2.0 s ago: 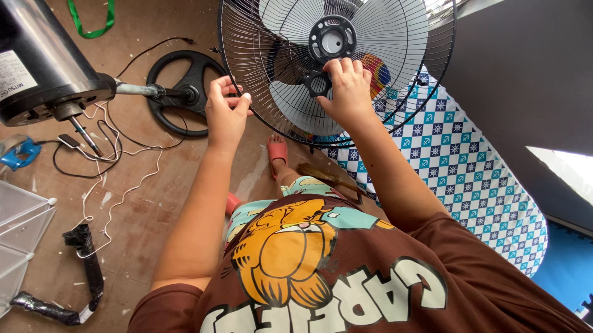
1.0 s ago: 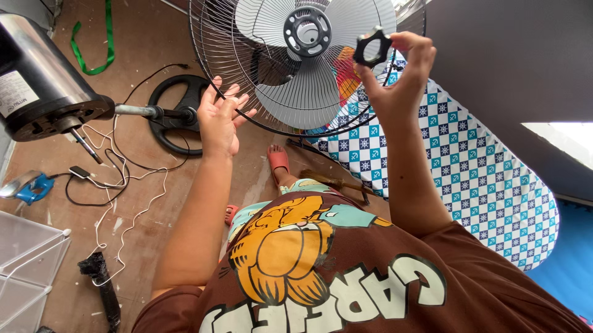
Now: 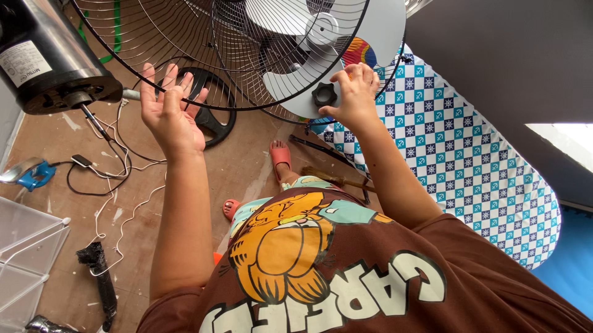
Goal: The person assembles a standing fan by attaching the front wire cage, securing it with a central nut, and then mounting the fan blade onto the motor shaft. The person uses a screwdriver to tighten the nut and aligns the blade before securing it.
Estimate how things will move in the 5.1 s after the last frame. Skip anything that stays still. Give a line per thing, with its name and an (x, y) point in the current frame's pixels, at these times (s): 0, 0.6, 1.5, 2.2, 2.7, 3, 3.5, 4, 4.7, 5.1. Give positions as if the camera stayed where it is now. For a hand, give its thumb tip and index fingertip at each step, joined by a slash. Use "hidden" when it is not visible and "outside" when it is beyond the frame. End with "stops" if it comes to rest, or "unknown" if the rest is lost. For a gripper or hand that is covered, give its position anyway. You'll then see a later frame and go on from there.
black wire fan cage with black hub plate: (233, 9) outside (174, 43) (116, 115) (137, 138) (146, 117) (132, 132) (147, 132) (154, 130) (150, 132)
black star-shaped plastic nut: (324, 94) (302, 88) stops
left hand: (177, 91)/(148, 65) (166, 94)/(134, 65) (64, 152)/(19, 121) outside (4, 189)/outside (54, 191)/(16, 182) (15, 193)/(27, 197) outside/(0, 177) outside outside
right hand: (322, 113)/(333, 81) (395, 19)/(381, 7) (318, 32)/(310, 45) (256, 74)/(285, 42) (252, 72)/(248, 70) (251, 55)/(247, 53) (274, 34)/(224, 62) (203, 41)/(206, 73) (213, 56)/(211, 75) (210, 53)/(205, 69)

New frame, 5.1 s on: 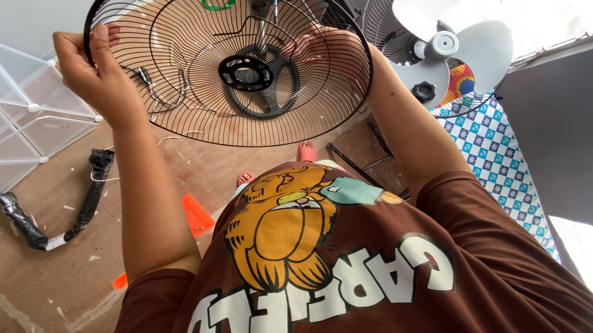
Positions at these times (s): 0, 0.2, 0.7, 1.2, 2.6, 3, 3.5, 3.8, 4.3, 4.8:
black wire fan cage with black hub plate: (244, 72) (244, 73) (240, 74) (226, 69) (223, 72) (228, 82) (219, 76) (225, 76) (230, 79) (221, 79)
left hand: (94, 23)/(99, 45) (92, 23)/(100, 44) (86, 21)/(94, 43) (76, 23)/(83, 45) (76, 24)/(78, 52) (85, 29)/(88, 51) (71, 29)/(73, 55) (79, 27)/(81, 53) stops
right hand: (323, 27)/(309, 40) (320, 27)/(307, 43) (308, 32)/(299, 49) (317, 34)/(312, 24) (324, 35)/(313, 30) (309, 52)/(302, 49) (322, 34)/(317, 43) (315, 39)/(305, 39) (311, 42)/(305, 43) (313, 38)/(301, 41)

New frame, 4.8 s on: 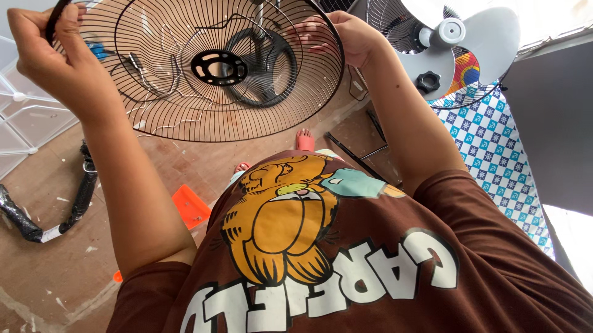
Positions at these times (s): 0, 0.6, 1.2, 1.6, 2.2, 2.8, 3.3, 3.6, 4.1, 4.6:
black wire fan cage with black hub plate: (217, 67) (221, 68) (215, 64) (215, 54) (251, 33) (262, 14) outside outside outside outside
left hand: (63, 2)/(63, 34) (54, 2)/(60, 27) (56, 10)/(62, 30) (51, 27)/(60, 47) (109, 35)/(116, 48) (150, 60)/(138, 32) (151, 37)/(137, 9) (150, 29)/outside (148, 22)/outside (145, 18)/outside
right hand: (313, 24)/(300, 27) (321, 14)/(307, 14) (326, 41)/(327, 29) (354, 33)/(341, 21) (360, 49)/(354, 35) (369, 23)/(362, 12) (368, 4)/outside outside stops

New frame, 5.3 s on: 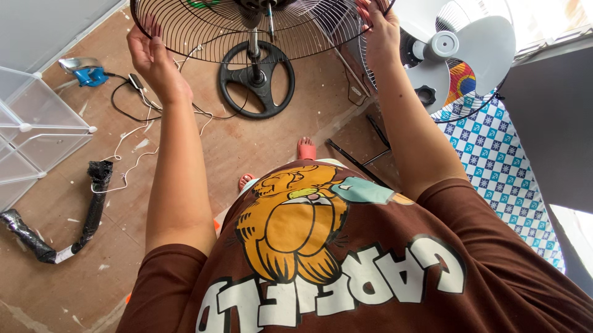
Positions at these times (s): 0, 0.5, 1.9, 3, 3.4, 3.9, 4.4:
black wire fan cage with black hub plate: (264, 4) (263, 2) outside outside outside outside outside
left hand: (158, 38)/(152, 24) (150, 34)/(147, 19) (148, 34)/(138, 39) (266, 28)/outside (268, 28)/outside (269, 31)/outside (270, 30)/outside
right hand: (373, 3)/outside (371, 8)/(366, 3) outside outside (362, 1)/outside outside outside

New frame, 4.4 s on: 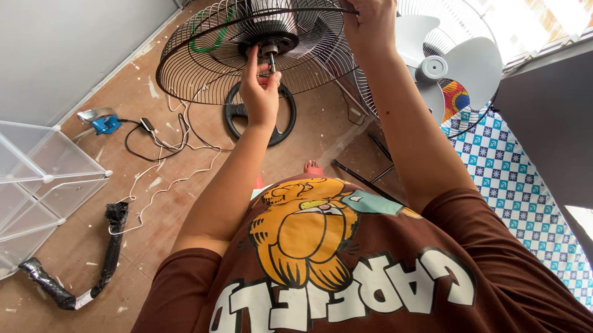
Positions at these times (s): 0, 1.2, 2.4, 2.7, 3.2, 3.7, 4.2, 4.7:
black wire fan cage with black hub plate: (268, 41) (264, 44) (268, 45) (269, 44) (270, 44) (273, 61) stops
left hand: (278, 74)/(256, 46) (274, 73)/(259, 45) (276, 79)/(257, 52) (276, 78)/(258, 53) (256, 74)/(258, 59) (243, 79)/(252, 68) (269, 86)/(276, 73) (341, 108)/(346, 93)
right hand: (350, 12)/(345, 2) (335, 32)/outside (372, 35)/(372, 21) (369, 34)/(373, 18) (369, 34)/(373, 18) (365, 41)/(379, 18) (370, 55)/(399, 23) (420, 98)/(448, 69)

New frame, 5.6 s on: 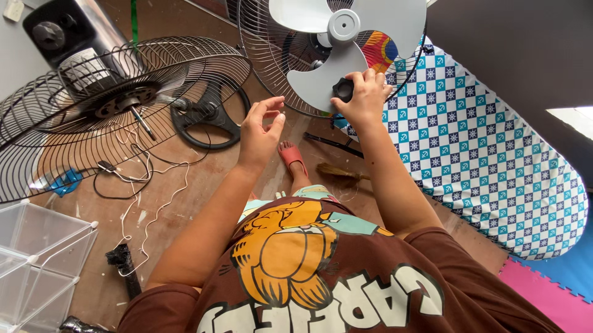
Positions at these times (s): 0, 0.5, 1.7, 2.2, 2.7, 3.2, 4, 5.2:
black star-shaped plastic nut: (344, 90) (303, 97) (187, 98) (174, 75) (168, 68) stops
left hand: (282, 115)/(284, 99) (263, 114)/(263, 97) (173, 130)/(167, 116) (179, 106)/(159, 83) (176, 97)/(155, 73) (176, 97)/(155, 74) (173, 98)/(158, 74) (176, 98)/(163, 73)
right hand: (333, 102)/(348, 78) (293, 112)/(306, 85) (182, 98)/(198, 90) (172, 70)/(192, 71) (170, 61)/(187, 67) (173, 59)/(177, 71) (183, 53)/(175, 77) (172, 80)/(184, 60)

